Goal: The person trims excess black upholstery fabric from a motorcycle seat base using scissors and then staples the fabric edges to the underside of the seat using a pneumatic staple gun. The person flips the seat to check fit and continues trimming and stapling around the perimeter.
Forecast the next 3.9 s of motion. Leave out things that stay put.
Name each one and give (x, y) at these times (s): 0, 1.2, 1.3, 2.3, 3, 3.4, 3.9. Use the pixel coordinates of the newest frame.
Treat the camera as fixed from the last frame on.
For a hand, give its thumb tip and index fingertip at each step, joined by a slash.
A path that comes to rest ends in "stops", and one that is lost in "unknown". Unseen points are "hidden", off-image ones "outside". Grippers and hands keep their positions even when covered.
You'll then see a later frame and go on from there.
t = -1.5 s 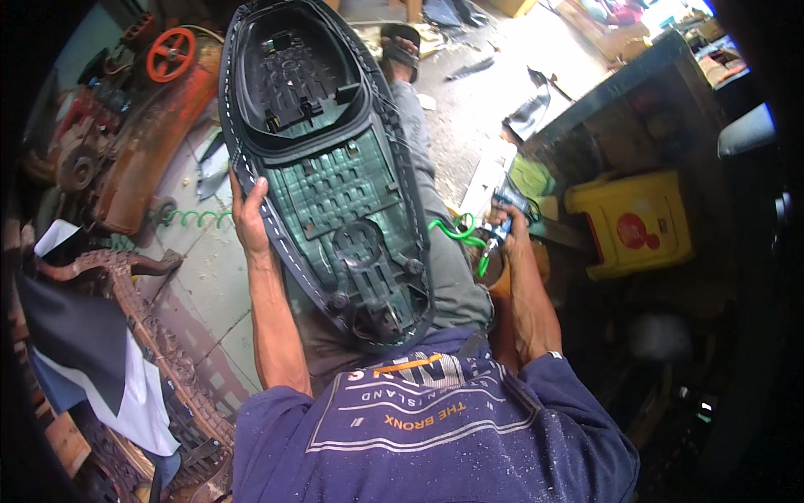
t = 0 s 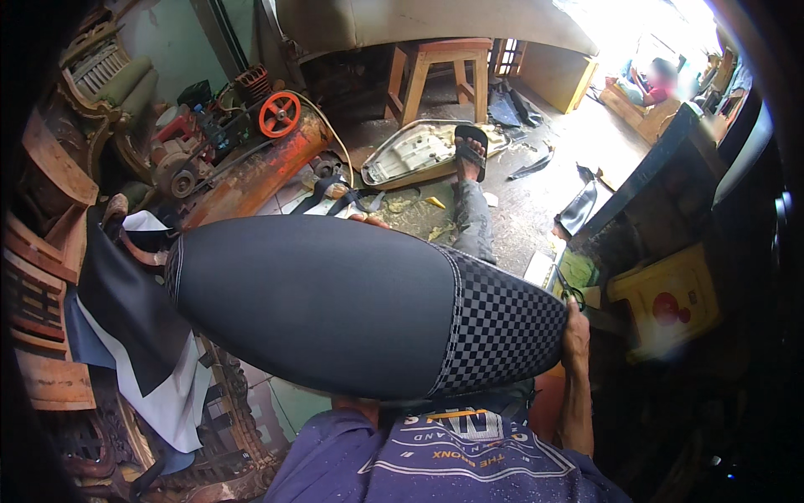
black motorcycle seat: (364, 306) (360, 323) (364, 320) (382, 278) (401, 27) outside outside
left hand: (347, 234)/(380, 214) (318, 283)/(344, 259) (311, 285)/(337, 261) (238, 245)/(256, 243) outside outside outside
right hand: (573, 296)/(554, 311) (575, 288)/(556, 308) (579, 291)/(562, 312) (571, 297)/(580, 322) (511, 139)/(500, 179) (575, 86)/(570, 125) (596, 32)/(604, 70)

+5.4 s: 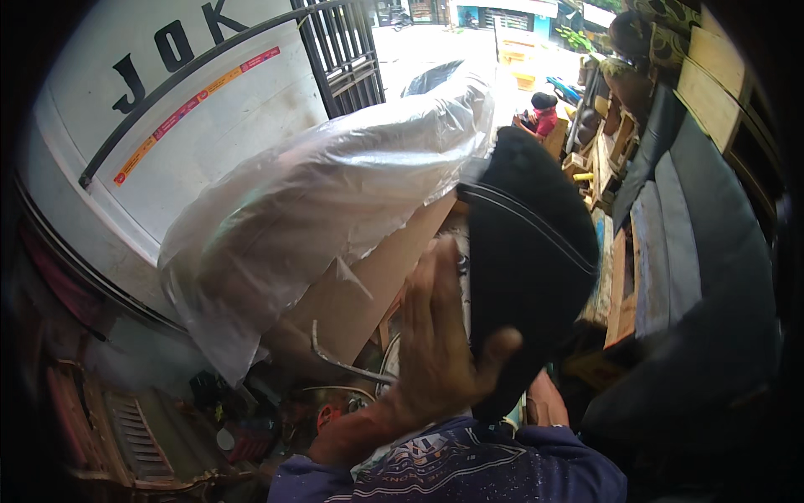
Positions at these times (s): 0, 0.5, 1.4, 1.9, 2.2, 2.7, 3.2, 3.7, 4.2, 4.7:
black motorcycle seat: (521, 270) (555, 217) (411, 437) (439, 437) (440, 432) (448, 424) (427, 425) (424, 423) (452, 430) (452, 430)
blue pneumatic staple gun: hidden hidden (470, 427) hidden hidden hidden (476, 422) (468, 416) (535, 456) (546, 481)
hinged wooden toolbox lid: hidden hidden (542, 463) (542, 463) (541, 463) (580, 464) (595, 444) stops
left hand: (494, 338)/(439, 271) (527, 330)/(474, 282) (425, 486)/(411, 450) (460, 470)/(458, 450) (452, 467)/(459, 450) (447, 459)/(456, 444) (436, 462)/(433, 449) (437, 462)/(432, 450) (499, 447)/(506, 437) (521, 483)/(522, 475)
right hand: (496, 340)/(489, 339) (493, 261)/(478, 262) (414, 463)/(413, 462) (536, 488)/(532, 497) (538, 488)/(531, 495) (573, 493)/(579, 487) (462, 422)/(457, 424) (447, 415)/(448, 419) (525, 455)/(527, 455) (530, 486)/(532, 488)

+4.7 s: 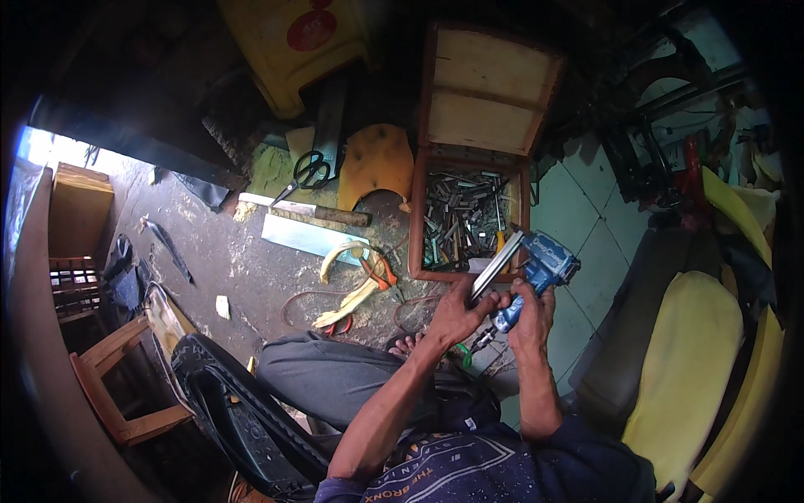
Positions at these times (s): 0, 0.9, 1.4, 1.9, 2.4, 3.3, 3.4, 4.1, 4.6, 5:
blue pneumatic staple gun: (528, 270) (438, 277) (333, 309) (359, 303) (360, 292) (375, 283) (373, 282) (368, 283) (364, 282) (356, 284)
left hand: (496, 297)/(479, 281) (412, 370)/(413, 380) (370, 377)/(377, 389) (382, 369)/(381, 385) (384, 362)/(383, 377) (381, 357)/(380, 373) (381, 356)/(380, 370) stops
right hand: (516, 281)/(524, 274) (467, 274)/(451, 263) (467, 233)/(465, 222) (478, 223)/(480, 208) (471, 254)/(466, 253) (498, 241)/(494, 237) (490, 224)/(482, 215) (475, 211)/(463, 205) (473, 215)/(468, 202) (478, 243)/(469, 241)

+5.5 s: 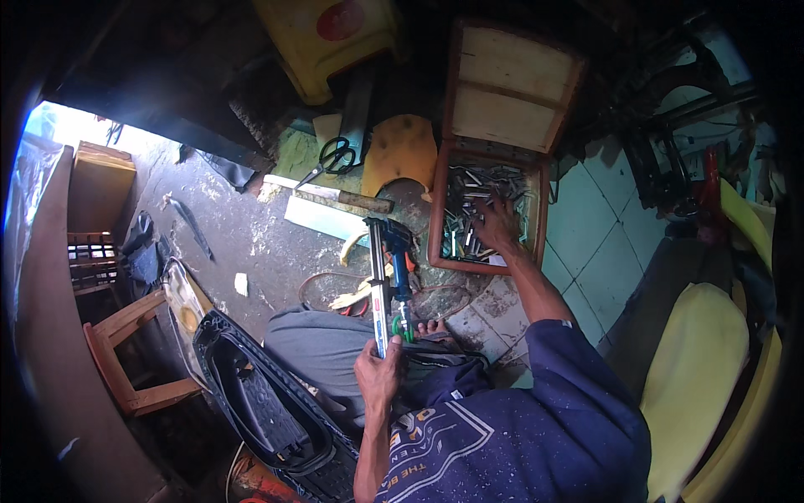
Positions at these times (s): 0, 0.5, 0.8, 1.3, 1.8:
right hand: (476, 221)/(479, 201) (497, 184)/(506, 173) (453, 211)/(459, 203) (499, 219)/(504, 218) (509, 212)/(515, 194)

